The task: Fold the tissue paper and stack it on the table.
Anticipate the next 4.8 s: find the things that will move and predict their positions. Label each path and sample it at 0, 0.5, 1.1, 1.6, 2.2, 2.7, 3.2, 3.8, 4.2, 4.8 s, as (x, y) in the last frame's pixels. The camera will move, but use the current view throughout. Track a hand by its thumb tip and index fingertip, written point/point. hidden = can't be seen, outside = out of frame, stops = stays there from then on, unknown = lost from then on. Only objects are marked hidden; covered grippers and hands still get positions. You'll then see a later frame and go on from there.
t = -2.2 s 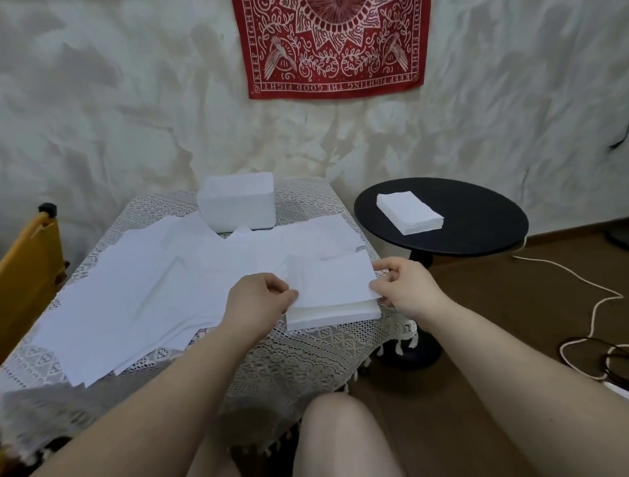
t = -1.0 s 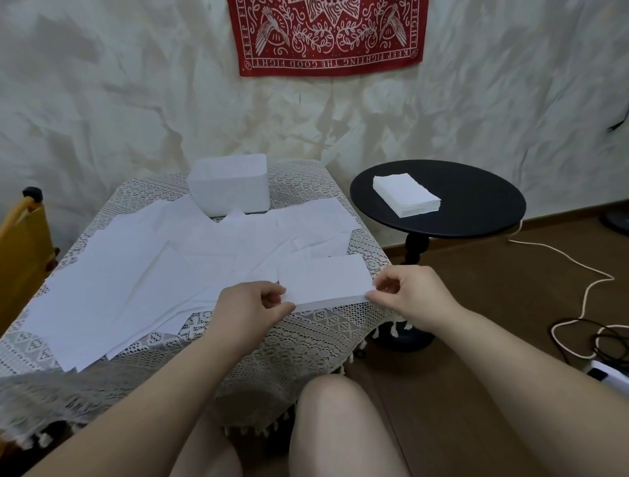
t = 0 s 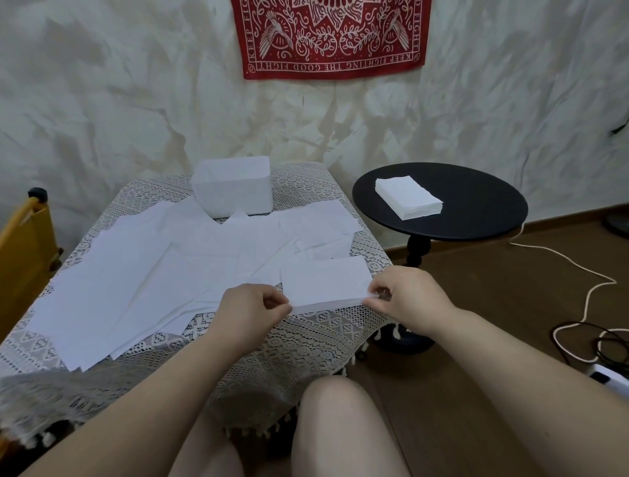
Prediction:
white tissue sheet: (313, 222) (313, 222) (313, 222) (313, 222) (310, 223) (336, 199) (311, 230) (315, 223) (321, 242) (327, 279)
left hand: (290, 304)/(290, 307) (283, 269)/(281, 263) (286, 243)/(280, 229) (288, 246)/(280, 230) (288, 245)/(280, 230) (282, 238)/(279, 240) (276, 240)/(279, 232) (276, 223)/(270, 201) (286, 236)/(289, 234) (281, 299)/(290, 285)
right hand: (362, 298)/(371, 294) (361, 261)/(363, 262) (348, 220)/(356, 209) (339, 223)/(343, 213) (326, 233)/(333, 230) (361, 193)/(359, 204) (337, 225)/(358, 235) (339, 200)/(336, 204) (354, 226)/(350, 225) (374, 291)/(365, 277)

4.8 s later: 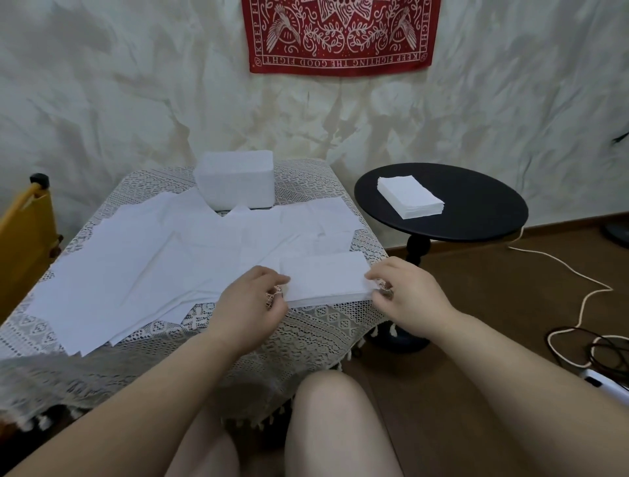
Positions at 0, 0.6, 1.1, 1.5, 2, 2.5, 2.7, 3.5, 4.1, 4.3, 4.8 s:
left hand: (281, 292)/(289, 278) (292, 302)/(286, 288) (288, 298)/(288, 294) (291, 302)/(289, 296) (286, 280)/(284, 287) (294, 224)/(299, 215) (295, 229)/(297, 226) (292, 230)/(295, 226) (293, 227)/(295, 223) (294, 227)/(300, 221) (299, 229)/(306, 224)
right hand: (373, 288)/(365, 274) (366, 286)/(371, 278) (367, 290)/(376, 293) (369, 296)/(378, 299) (367, 270)/(369, 266) (359, 229)/(361, 211) (353, 231)/(357, 215) (349, 211)/(349, 213) (348, 204)/(342, 209) (359, 216)/(350, 213) (341, 224)/(340, 217)

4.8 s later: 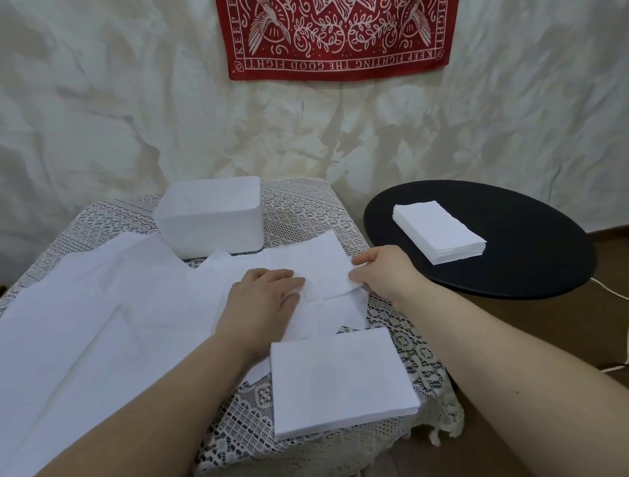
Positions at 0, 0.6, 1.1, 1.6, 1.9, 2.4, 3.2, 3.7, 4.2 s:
white tissue sheet: (316, 267) (329, 269) (335, 316) (336, 344) (338, 379) (340, 381) (340, 376) stops
left hand: (295, 289)/(305, 277) (286, 274)/(274, 232) (300, 325)/(296, 313) (272, 368)/(281, 357) (267, 418)/(285, 403) (291, 438)/(278, 400) (285, 418)/(274, 389) (267, 404)/(272, 396) (295, 429)/(274, 379)
right hand: (352, 276)/(350, 266) (370, 264)/(367, 265) (385, 302)/(382, 298) (407, 353)/(397, 344) (406, 408)/(399, 397) (406, 413)/(408, 381) (400, 407)/(410, 385) (387, 415)/(399, 387) (393, 409)/(403, 369)

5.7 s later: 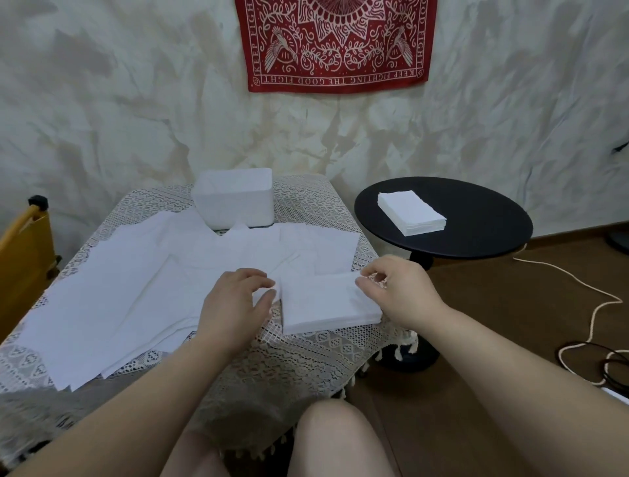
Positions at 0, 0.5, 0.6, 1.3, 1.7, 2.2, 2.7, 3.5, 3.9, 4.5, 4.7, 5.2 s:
white tissue sheet: (322, 247) (322, 247) (322, 247) (322, 242) (326, 224) (346, 178) (321, 220) (310, 272) (317, 265) (327, 288) (326, 293) (328, 295)
left hand: (270, 288)/(272, 283) (284, 247)/(283, 238) (285, 249)/(282, 238) (285, 249)/(281, 238) (280, 245)/(279, 238) (307, 185)/(296, 143) (291, 196)/(297, 195) (283, 217)/(289, 221) (275, 235)/(276, 239) (284, 306)/(289, 303) (284, 318)/(288, 314) (293, 325)/(288, 305)
right hand: (357, 276)/(360, 272) (352, 233)/(354, 225) (345, 233)/(350, 227) (327, 220)/(338, 220) (347, 216)/(353, 222) (360, 167)/(362, 179) (360, 186)/(355, 195) (300, 244)/(301, 247) (354, 244)/(355, 242) (379, 302)/(371, 298) (378, 314)/(371, 308) (380, 307)/(373, 304)

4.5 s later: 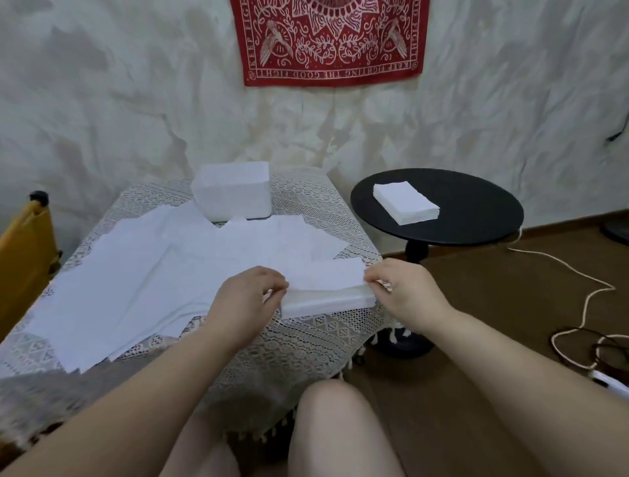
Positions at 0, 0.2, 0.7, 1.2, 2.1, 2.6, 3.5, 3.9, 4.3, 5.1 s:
white tissue sheet: (323, 274) (323, 279) (324, 281) (325, 282) (324, 283) (324, 283) (325, 289) stops
white tissue sheet: hidden hidden hidden hidden (318, 245) (318, 245) (318, 245) (316, 243) (338, 204) (301, 227)
left hand: (282, 291)/(287, 288) (282, 303)/(286, 299) (291, 309)/(285, 291) (290, 305)/(285, 297) (287, 310)/(286, 309) (289, 307)/(285, 311) (264, 249)/(261, 238) (264, 248)/(260, 243) (264, 238)/(261, 226) (282, 193)/(292, 198)
right hand: (374, 286)/(365, 282) (373, 297)/(366, 292) (375, 291)/(368, 289) (373, 296)/(367, 291) (366, 301)/(370, 304) (360, 297)/(369, 300) (332, 228)/(335, 228) (329, 242)/(333, 245) (351, 174)/(347, 181) (309, 189)/(307, 175)

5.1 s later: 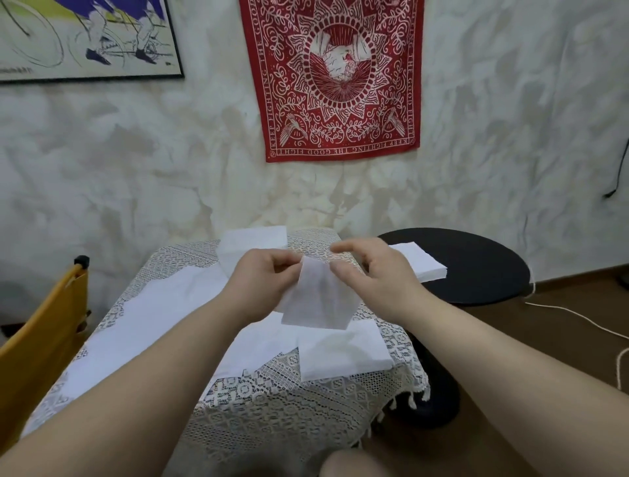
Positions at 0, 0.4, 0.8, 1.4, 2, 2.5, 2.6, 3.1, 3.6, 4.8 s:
white tissue sheet: (320, 294) (330, 317) (332, 313) (340, 337) (339, 343) stops
left hand: (304, 264)/(313, 270) (307, 267)/(313, 262) (295, 287)/(299, 288) (301, 357)/(305, 353) (307, 366)/(303, 355) (308, 364)/(306, 358) (307, 360)/(303, 353) (299, 352)/(299, 345) (304, 351)/(296, 338) (319, 379)/(318, 351)
right hand: (328, 262)/(326, 249) (328, 287)/(328, 291) (368, 293)/(368, 293) (386, 347)/(379, 345) (385, 356)/(382, 351) (378, 358)/(383, 350) (376, 358)/(384, 348) (374, 357)/(385, 349) (375, 358)/(390, 342) (379, 360)/(373, 343)

